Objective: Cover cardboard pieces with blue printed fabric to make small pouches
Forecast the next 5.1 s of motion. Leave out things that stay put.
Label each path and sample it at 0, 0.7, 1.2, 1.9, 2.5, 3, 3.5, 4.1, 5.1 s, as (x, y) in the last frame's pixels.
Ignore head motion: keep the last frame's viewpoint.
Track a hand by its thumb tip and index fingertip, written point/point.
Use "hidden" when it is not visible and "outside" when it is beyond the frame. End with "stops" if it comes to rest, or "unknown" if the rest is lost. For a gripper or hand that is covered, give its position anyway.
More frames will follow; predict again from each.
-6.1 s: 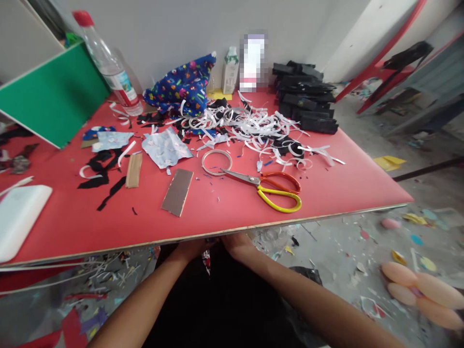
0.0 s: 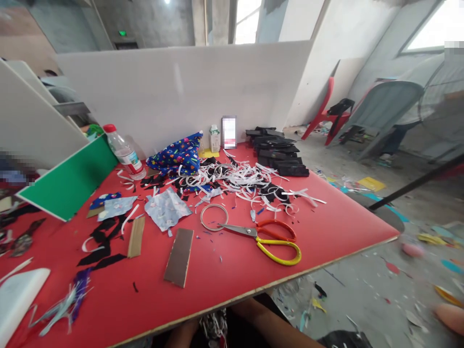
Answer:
blue printed fabric pouch: hidden (354, 205) (293, 168) stops
brown cardboard rectangle: (179, 257) (179, 257) (179, 257) (184, 275) (187, 252) (152, 240) (181, 235) (187, 238) (188, 252)
pale blue fabric piece: (167, 209) (167, 209) (167, 209) (167, 209) (167, 209) (166, 209) (172, 218) (186, 238) (185, 236)

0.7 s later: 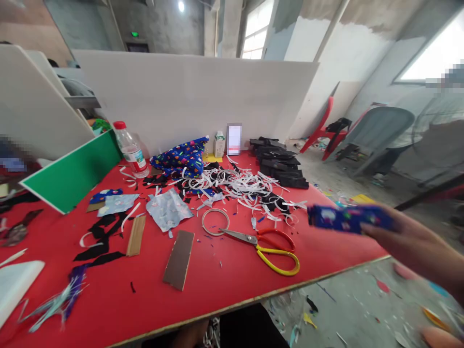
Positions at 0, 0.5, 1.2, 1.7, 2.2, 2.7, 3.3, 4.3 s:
blue printed fabric pouch: (352, 218) (294, 178) stops
brown cardboard rectangle: (178, 259) (178, 259) (180, 277) (184, 254) (150, 238) (179, 235) (185, 239) (185, 254)
pale blue fabric piece: (169, 210) (169, 210) (169, 210) (169, 210) (168, 208) (174, 218) (188, 239) (188, 236)
right hand: (343, 205)/(343, 196) (305, 176)/(313, 172) (216, 199)/(219, 202) (219, 205)/(222, 208) (167, 263)/(170, 225) (226, 249)/(224, 217) (195, 273)/(194, 253) (200, 242)/(199, 228)

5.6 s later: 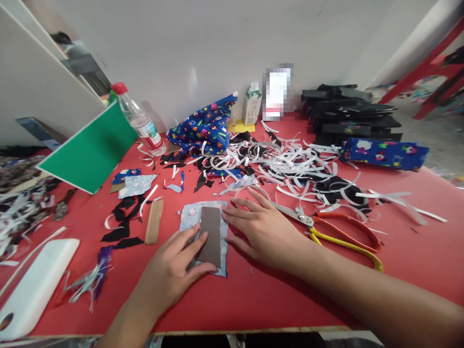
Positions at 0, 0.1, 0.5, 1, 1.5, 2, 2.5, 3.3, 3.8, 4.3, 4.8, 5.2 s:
brown cardboard rectangle: (210, 238) (210, 236) (210, 237) (209, 229) (213, 222) (201, 203) (241, 203) (235, 200) (244, 195) (233, 181) (260, 197) (250, 198)
thin roll of tape: (252, 198) (252, 198) (252, 198) (252, 198) (252, 199) (266, 187) (280, 172) (264, 186) (276, 180) (266, 212) (261, 216) (261, 214)
left hand: (210, 263)/(207, 234) (211, 263)/(206, 234) (199, 253)/(207, 234) (214, 244)/(212, 234) (213, 220)/(207, 209) (205, 187)/(191, 166) (226, 179)/(210, 169) (219, 177)/(215, 175) (224, 180)/(217, 182) (220, 181)/(215, 177) (245, 192)/(247, 186) (246, 193)/(246, 189)
right hand: (226, 235)/(221, 217) (225, 235)/(221, 217) (234, 219)/(226, 215) unknown

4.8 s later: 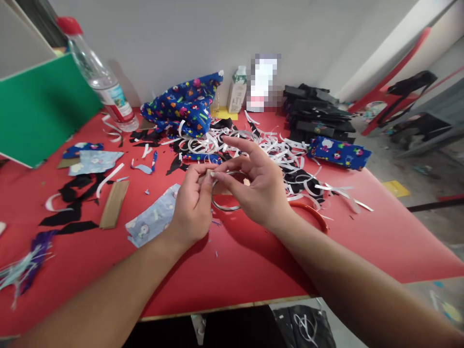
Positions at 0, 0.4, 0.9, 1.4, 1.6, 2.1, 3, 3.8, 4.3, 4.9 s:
brown cardboard rectangle: (231, 180) (220, 180) (221, 180) (221, 187) (221, 187) (220, 186) (215, 180) (211, 181) (207, 182) (207, 180)
left hand: (216, 173)/(219, 168) (217, 173)/(218, 170) (207, 170)/(214, 171) (211, 175)/(218, 168) (209, 175)/(217, 169) (210, 175)/(218, 168) (198, 164)/(203, 158) (209, 167)/(206, 164) (200, 163)/(201, 163) (196, 160)/(196, 159)
right hand: (217, 174)/(220, 142) (216, 173)/(228, 131) (214, 175)/(226, 135) (216, 173)/(225, 137) (217, 174)/(224, 140) (215, 173)/(223, 140) (220, 165)/(222, 147) (214, 171)/(218, 172) (215, 171)/(213, 170) (217, 168)/(218, 166)

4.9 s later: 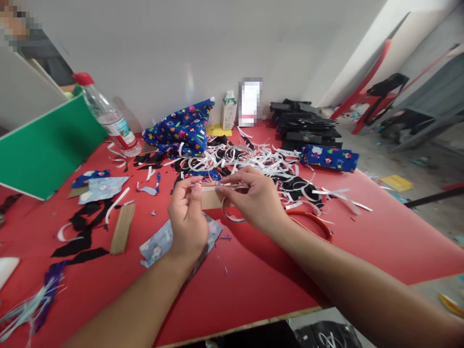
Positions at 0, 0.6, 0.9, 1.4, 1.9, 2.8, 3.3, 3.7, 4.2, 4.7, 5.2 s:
brown cardboard rectangle: (211, 198) (211, 194) (209, 193) (222, 191) (216, 193) (196, 181) (197, 180) (213, 179) (216, 197) stops
thin roll of tape: (236, 206) (248, 198) (248, 199) (244, 193) (239, 197) (237, 196) (236, 196) (230, 199) (236, 210) (240, 209) (248, 200)
left hand: (200, 182)/(200, 180) (188, 179)/(186, 177) (188, 179)/(185, 178) (218, 197)/(226, 179) (216, 192)/(218, 195) (191, 175)/(196, 183) (186, 174)/(182, 175) (216, 185)/(201, 170) (221, 188)/(225, 187) (227, 192)/(234, 187) (202, 183)/(210, 198)
right hand: (220, 185)/(220, 183) (227, 178)/(225, 181) (226, 177)/(226, 176) (224, 186)/(222, 189) (224, 187)/(218, 188) (229, 193)/(223, 199) (227, 180)/(223, 173) (220, 189)/(218, 189) (218, 190)/(220, 192) (221, 190)/(222, 195) (224, 185)/(226, 180)

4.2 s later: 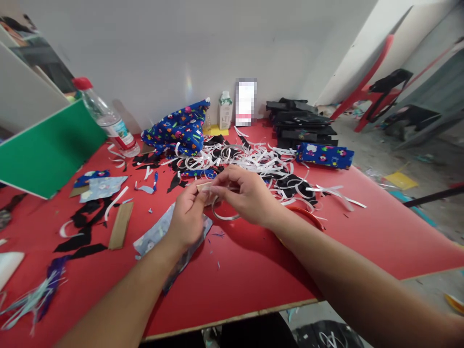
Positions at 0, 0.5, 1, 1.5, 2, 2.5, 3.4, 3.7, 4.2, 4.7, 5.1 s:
brown cardboard rectangle: (207, 194) (210, 194) (208, 194) (206, 192) (206, 190) (204, 188) (212, 190) (211, 193) (191, 184) (197, 184) (209, 180)
thin roll of tape: (227, 207) (231, 206) (239, 197) (244, 192) (246, 194) (241, 194) (232, 195) (232, 198) (226, 196) (220, 200) (221, 201)
left hand: (211, 186)/(217, 185) (217, 190)/(225, 185) (194, 181)/(202, 196) (192, 182)/(201, 194) (185, 183)/(199, 186) (183, 173)/(189, 181) (209, 188)/(212, 191) (208, 189)/(208, 194) (182, 172)/(187, 179) (192, 179)/(188, 170) (208, 184)/(198, 178)
right hand: (210, 188)/(212, 190) (213, 188)/(214, 193) (216, 183)/(219, 179) (220, 175)/(228, 180) (219, 174)/(230, 172) (224, 175)/(220, 179) (218, 183)/(213, 184) (218, 186)/(216, 190) (221, 184)/(215, 187) (209, 196)/(208, 195) (211, 191)/(212, 183)

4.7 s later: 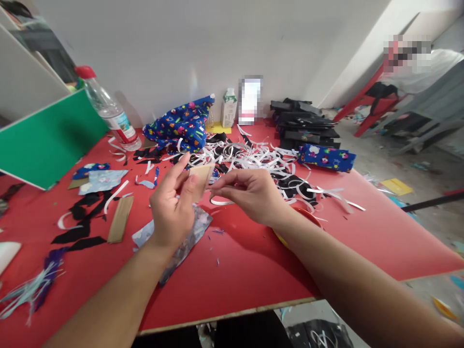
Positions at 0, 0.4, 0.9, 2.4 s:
brown cardboard rectangle: (201, 180) (213, 176) (218, 179) (210, 174)
thin roll of tape: (223, 196) (225, 198) (228, 200) (251, 182)
left hand: (196, 175)/(192, 165) (212, 180)/(202, 174) (217, 185)/(222, 175) (190, 170)/(197, 171)
right hand: (212, 192)/(211, 191) (215, 187)/(217, 179) (219, 183)/(225, 168) (225, 172)/(237, 171)

